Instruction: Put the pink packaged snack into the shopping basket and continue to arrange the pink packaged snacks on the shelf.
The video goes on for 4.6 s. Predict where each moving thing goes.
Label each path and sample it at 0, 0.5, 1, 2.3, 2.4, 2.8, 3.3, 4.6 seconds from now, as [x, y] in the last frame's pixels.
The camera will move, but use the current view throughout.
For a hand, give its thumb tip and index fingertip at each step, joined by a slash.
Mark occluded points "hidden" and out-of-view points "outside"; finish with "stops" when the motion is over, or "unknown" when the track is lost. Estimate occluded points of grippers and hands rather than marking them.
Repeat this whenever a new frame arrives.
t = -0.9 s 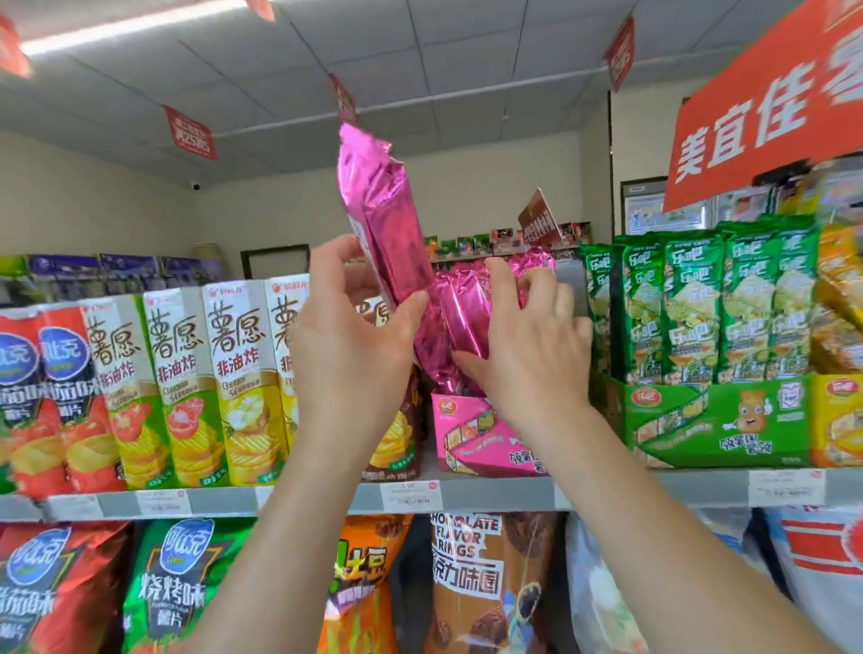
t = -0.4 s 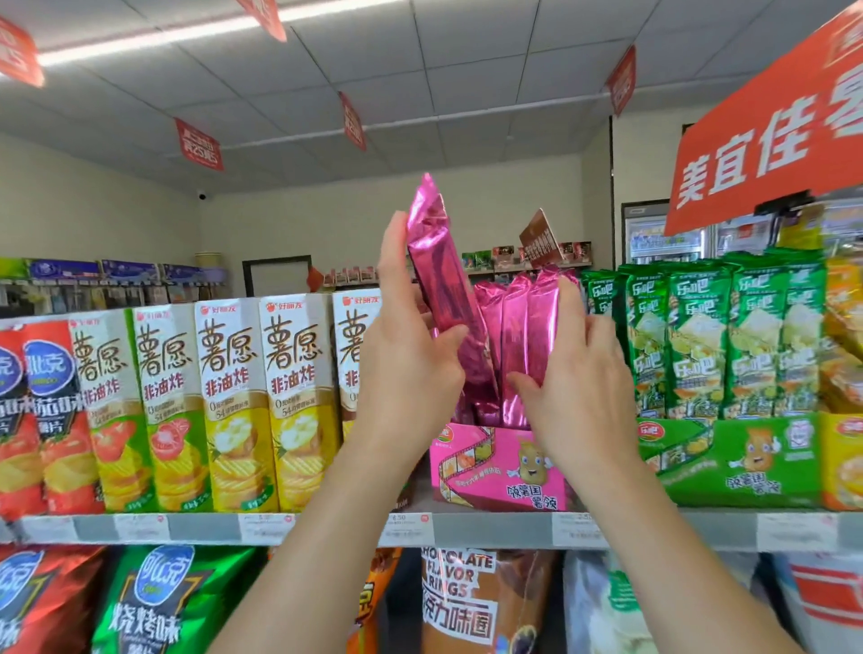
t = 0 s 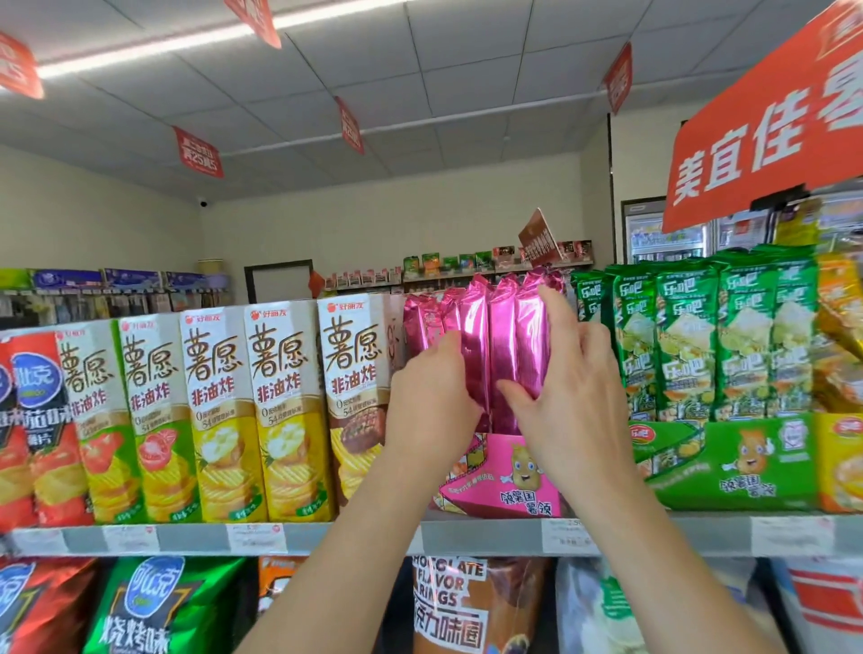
pink foil snack pack: [423, 340] [442, 344] [474, 310] [479, 418] [478, 407] [443, 405] [441, 389] [367, 319]
left hand: [453, 383]/[455, 327] [455, 358]/[455, 303] [481, 353]/[428, 292] [457, 381]/[479, 362] [480, 384]/[489, 369] [437, 387]/[442, 352] [448, 370]/[443, 346] [412, 297]/[325, 230]
right hand: [503, 387]/[546, 287] [509, 392]/[535, 321] [510, 420]/[508, 337] [512, 530]/[491, 460] [496, 541]/[498, 462] [499, 582]/[500, 469] [498, 543]/[515, 466] [419, 309]/[425, 287]

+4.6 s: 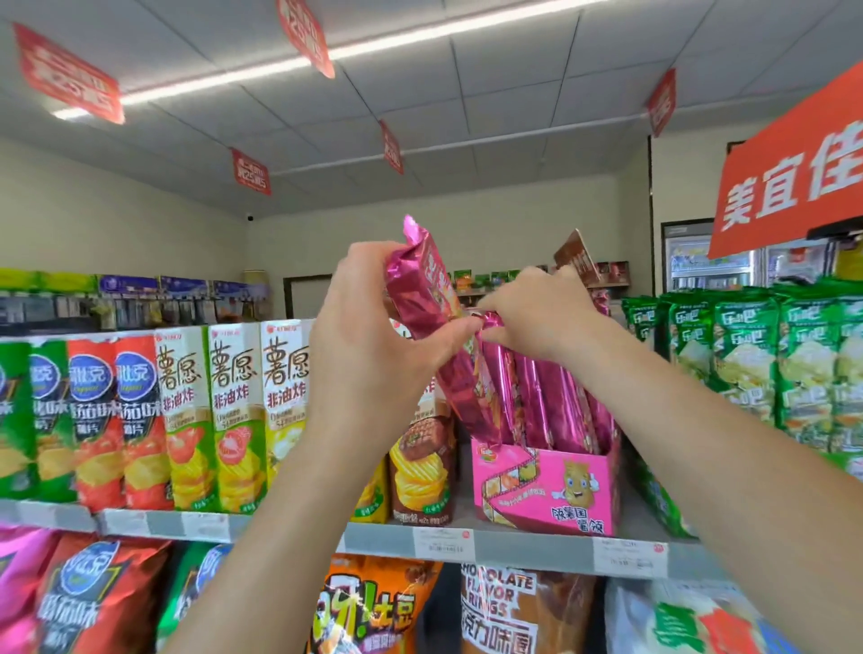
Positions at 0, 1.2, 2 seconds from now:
pink foil snack pack: [446, 337] [484, 388] hidden
pink display box of snack packs: [543, 485] [553, 479] [565, 495]
left hand: [485, 319]/[416, 259] [610, 491]/[583, 472] [480, 484]/[496, 459]
right hand: [475, 328]/[479, 307] [629, 429]/[599, 389] [602, 468]/[599, 450]

